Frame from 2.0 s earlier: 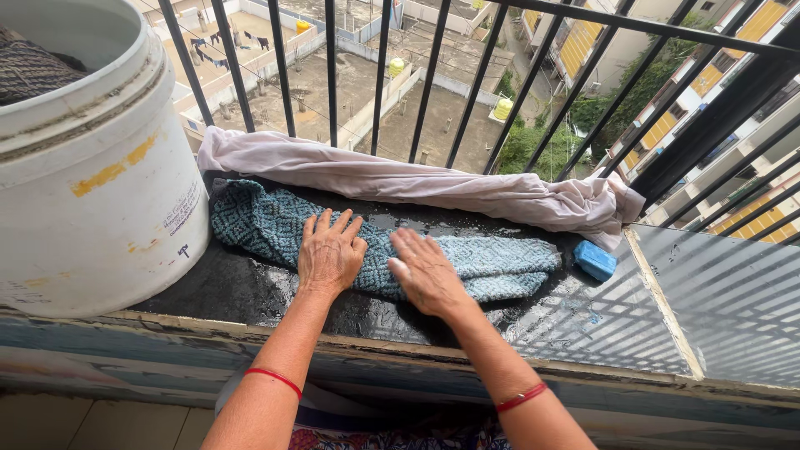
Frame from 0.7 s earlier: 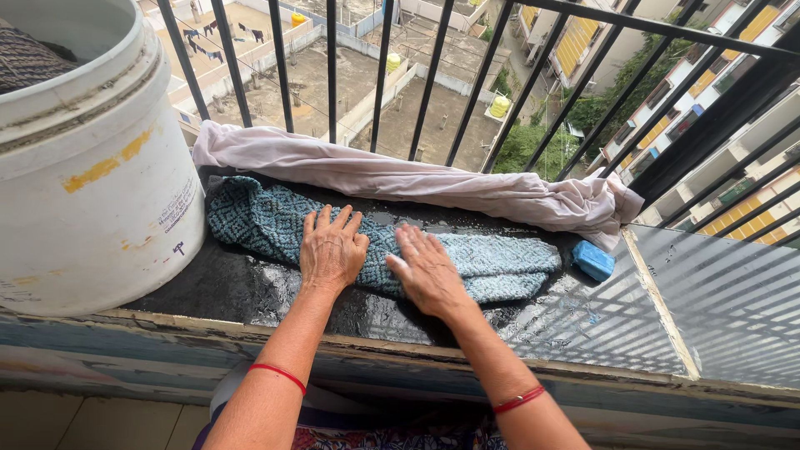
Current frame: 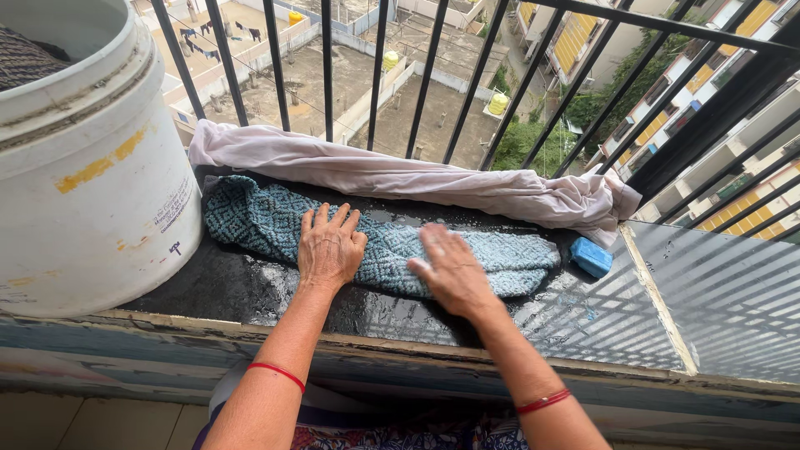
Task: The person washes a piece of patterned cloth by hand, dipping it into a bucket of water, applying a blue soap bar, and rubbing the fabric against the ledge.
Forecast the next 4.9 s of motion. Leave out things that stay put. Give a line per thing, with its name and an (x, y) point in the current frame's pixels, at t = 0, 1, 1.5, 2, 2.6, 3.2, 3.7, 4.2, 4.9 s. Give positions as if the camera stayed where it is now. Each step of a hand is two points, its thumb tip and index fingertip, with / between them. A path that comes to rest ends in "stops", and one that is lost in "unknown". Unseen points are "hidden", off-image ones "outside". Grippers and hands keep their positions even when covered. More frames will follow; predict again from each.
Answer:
teal patterned cloth: (379, 254) (366, 220) (382, 232) (383, 233) (388, 218) (402, 258) stops
left hand: (353, 232)/(353, 210) (363, 179)/(362, 170) (361, 249)/(387, 211) (366, 212)/(369, 207) (362, 182)/(371, 168) (424, 260)/(418, 233) (400, 231)/(385, 198) stops
right hand: (414, 260)/(427, 228) (486, 233)/(491, 221) (506, 208)/(507, 208) (518, 292)/(487, 278) (563, 198)/(558, 190) (437, 259)/(451, 238) (428, 252)/(463, 227) (507, 263)/(544, 246) (424, 280)/(460, 249)

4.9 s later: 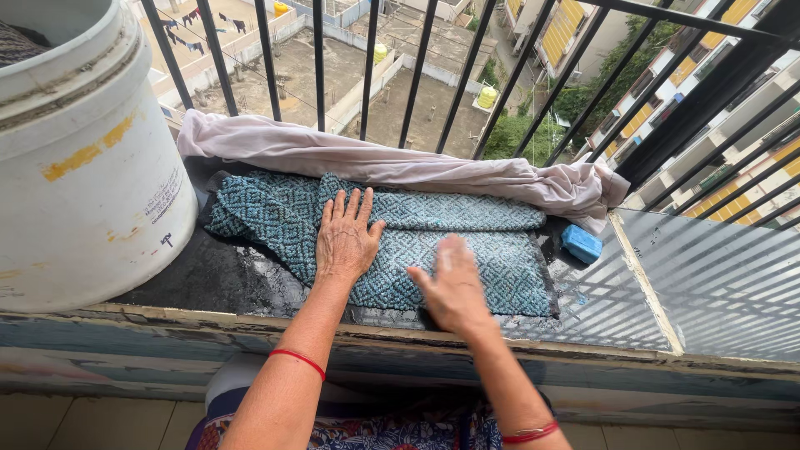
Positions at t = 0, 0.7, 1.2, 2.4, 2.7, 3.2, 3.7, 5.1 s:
left hand: (383, 221)/(367, 187) (381, 219)/(366, 191) (381, 219)/(366, 192) (381, 217)/(367, 192) (377, 217)/(364, 191) (396, 235)/(398, 236) (425, 252)/(417, 238) (423, 252)/(422, 238)
right hand: (413, 268)/(449, 237) (371, 283)/(397, 239) (397, 264)/(427, 233) (428, 251)/(452, 229) (447, 257)/(465, 228) (448, 251)/(459, 230) (499, 245)/(503, 246) (473, 217)/(479, 204)

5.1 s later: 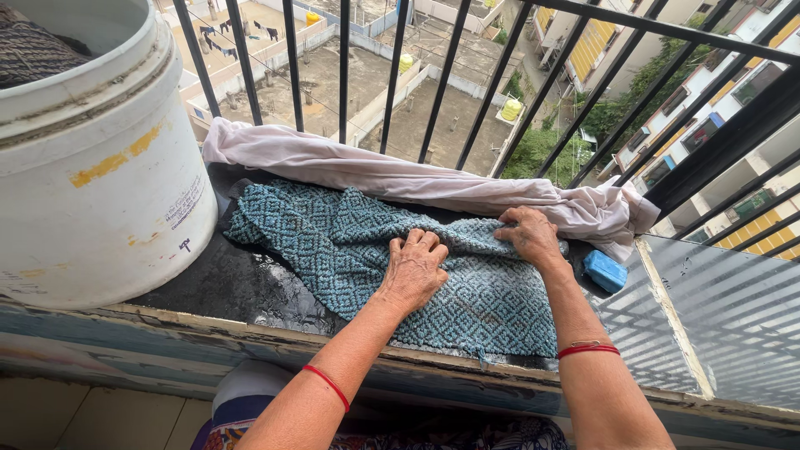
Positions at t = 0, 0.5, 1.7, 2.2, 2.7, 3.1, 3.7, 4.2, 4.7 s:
left hand: (442, 271)/(442, 257) (454, 279)/(443, 284) (442, 245)/(437, 240) (458, 286)/(474, 278) (441, 258)/(443, 247) (469, 254)/(454, 231) (434, 251)/(420, 223) (434, 251)/(420, 223) (440, 251)/(428, 222)
right hand: (495, 237)/(501, 224) (531, 181)/(534, 179) (511, 271)/(511, 254) (490, 256)/(492, 236) (461, 261)/(467, 233) (448, 274)/(446, 239) (495, 262)/(505, 235) (493, 256)/(507, 232) (479, 255)/(502, 229)

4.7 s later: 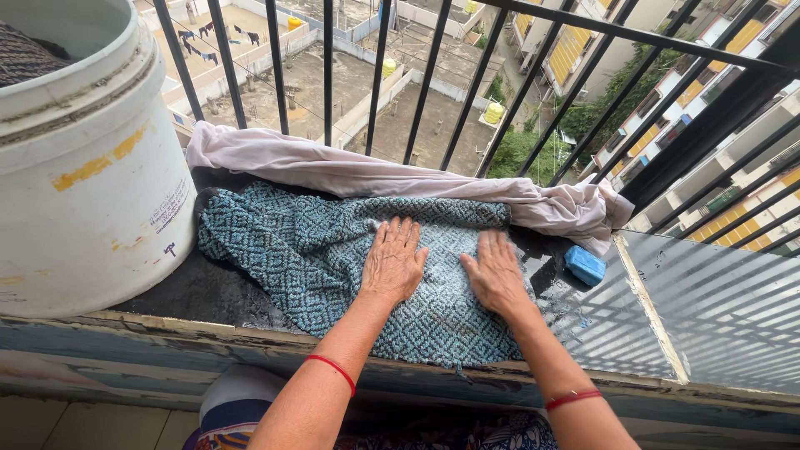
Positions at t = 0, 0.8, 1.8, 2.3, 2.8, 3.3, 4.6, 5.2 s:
left hand: (426, 250)/(414, 223) (419, 234)/(410, 221) (422, 233)/(410, 218) stops
right hand: (464, 253)/(486, 228) (422, 309)/(429, 270) (427, 255)/(446, 227) (448, 250)/(468, 225) (468, 261)/(491, 233) (477, 288)/(489, 253) (483, 265)/(498, 236) (467, 266)/(482, 236)

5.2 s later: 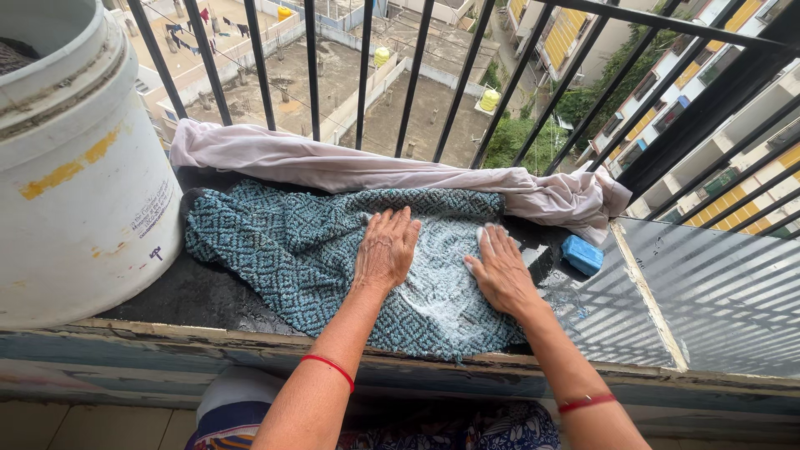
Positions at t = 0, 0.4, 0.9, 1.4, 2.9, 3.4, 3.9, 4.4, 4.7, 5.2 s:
left hand: (417, 222)/(405, 209) (416, 223)/(403, 208) (415, 222)/(403, 207) (417, 223)/(404, 207) (418, 249)/(419, 224) (418, 250)/(420, 224) (416, 249)/(419, 223) (464, 257)/(451, 233) (406, 248)/(388, 221) (414, 257)/(401, 227)
right hand: (462, 257)/(476, 226) (420, 287)/(419, 250) (414, 255)/(425, 220) (434, 243)/(449, 217) (439, 281)/(453, 247) (418, 281)/(429, 245) (428, 268)/(439, 237) (459, 269)/(464, 231) (461, 257)/(470, 231) (461, 259)/(470, 232)

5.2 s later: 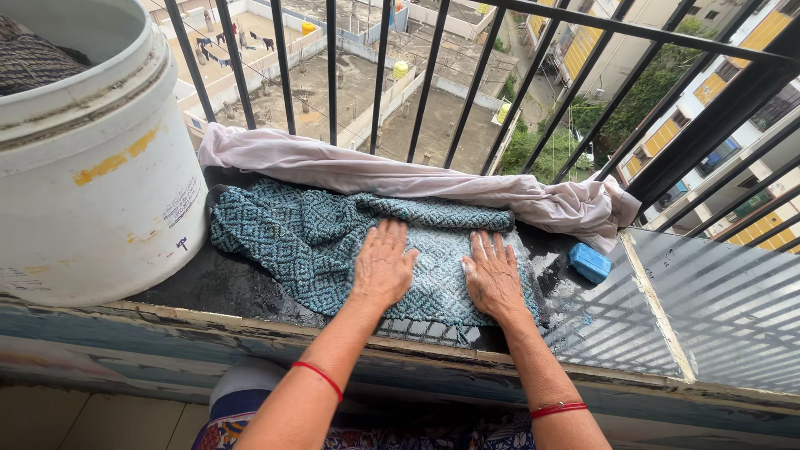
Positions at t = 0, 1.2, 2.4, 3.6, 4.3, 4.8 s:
left hand: (422, 256)/(410, 228) (414, 253)/(401, 225) (410, 234)/(392, 212) (417, 239)/(403, 220) stops
right hand: (468, 261)/(477, 235) (468, 260)/(478, 235) (407, 275)/(414, 242) (391, 275)/(394, 245) (406, 273)/(408, 242) (402, 276)/(411, 243)

